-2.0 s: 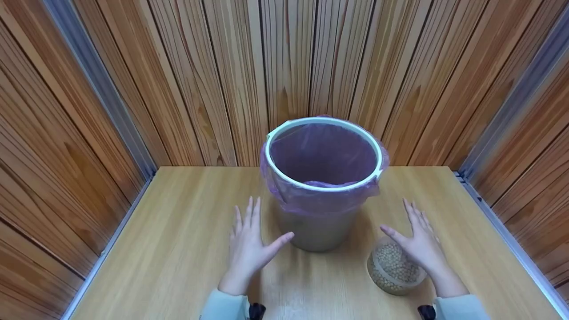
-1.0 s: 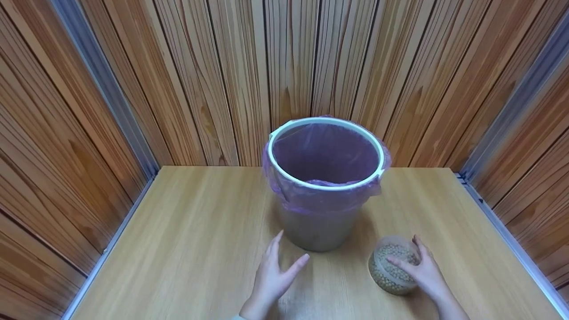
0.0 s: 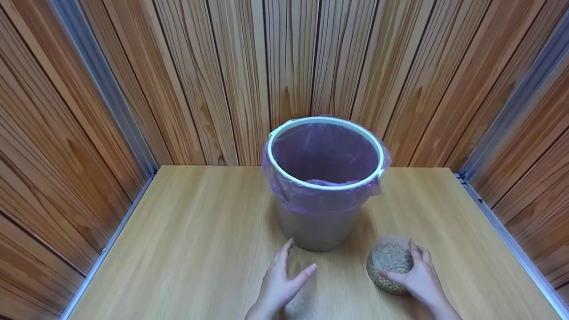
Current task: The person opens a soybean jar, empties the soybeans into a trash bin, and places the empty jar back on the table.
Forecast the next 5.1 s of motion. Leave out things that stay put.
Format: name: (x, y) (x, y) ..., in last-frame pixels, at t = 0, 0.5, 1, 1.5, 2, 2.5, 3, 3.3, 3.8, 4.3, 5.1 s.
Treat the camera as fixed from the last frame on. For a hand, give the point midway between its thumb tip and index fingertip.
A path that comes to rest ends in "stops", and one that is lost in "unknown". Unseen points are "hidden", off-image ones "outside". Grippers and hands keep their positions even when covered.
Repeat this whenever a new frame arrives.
clear plastic soybean jar: (391, 268) (383, 262) (362, 261) (339, 263) (330, 265) (326, 262) (325, 264) (328, 268) (331, 273) (320, 259) (328, 275)
round translucent plastic lid: (394, 258) (388, 251) (368, 249) (342, 252) (332, 255) (327, 252) (328, 253) (330, 256) (333, 259) (323, 247) (331, 259)
left hand: (306, 252) (310, 251) (315, 254) (327, 263) (329, 266) (326, 258) (325, 259) (329, 261) (330, 263) (323, 254) (326, 264)
right hand: (401, 254) (394, 249) (374, 249) (348, 253) (335, 254) (336, 249) (338, 251) (338, 254) (344, 252) (330, 251) (338, 268)

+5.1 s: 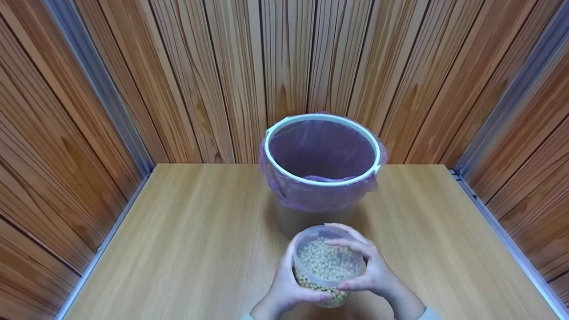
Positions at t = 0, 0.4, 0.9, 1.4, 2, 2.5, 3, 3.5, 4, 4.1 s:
clear plastic soybean jar: (325, 270) (325, 270) (318, 249) (300, 233) (280, 209) (275, 192) (272, 180) (270, 173) (280, 157) (284, 154)
round translucent plastic lid: (328, 254) (332, 250) (351, 232) (370, 234) (372, 250) (364, 262) stops
left hand: (323, 260) (322, 259) (317, 247) (296, 232) (277, 208) (273, 191) (269, 179) (268, 172) (279, 154) (282, 150)
right hand: (335, 263) (337, 255) (354, 241) (372, 239) (374, 249) (371, 262) (377, 244) (396, 190) (393, 148) (388, 144)

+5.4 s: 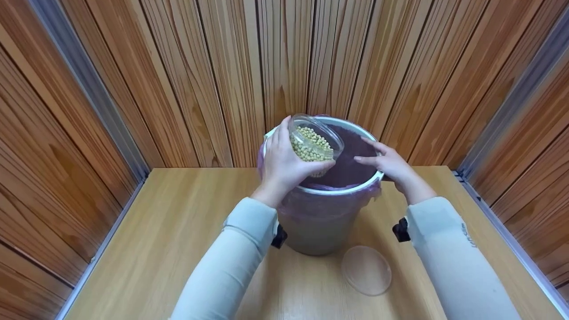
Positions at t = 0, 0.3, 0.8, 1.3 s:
left hand: (314, 139) (314, 145) (317, 151) (316, 150)

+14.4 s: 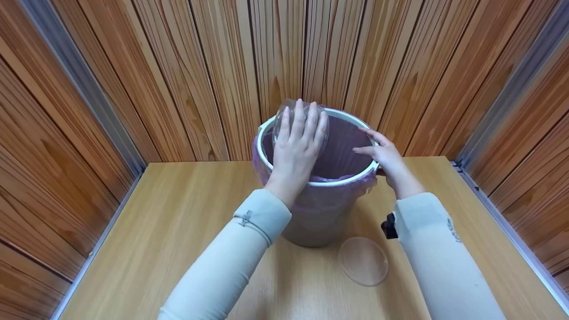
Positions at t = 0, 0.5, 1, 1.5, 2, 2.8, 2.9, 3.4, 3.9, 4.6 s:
clear plastic soybean jar: (301, 132) (304, 131) (307, 130) (310, 131) (311, 134) (326, 138) (326, 137) (325, 131) (305, 134) (296, 134)
left hand: (319, 127) (324, 130) (328, 131) (331, 135) (327, 129) (346, 150) (346, 151) (343, 136) (319, 131) (302, 135)

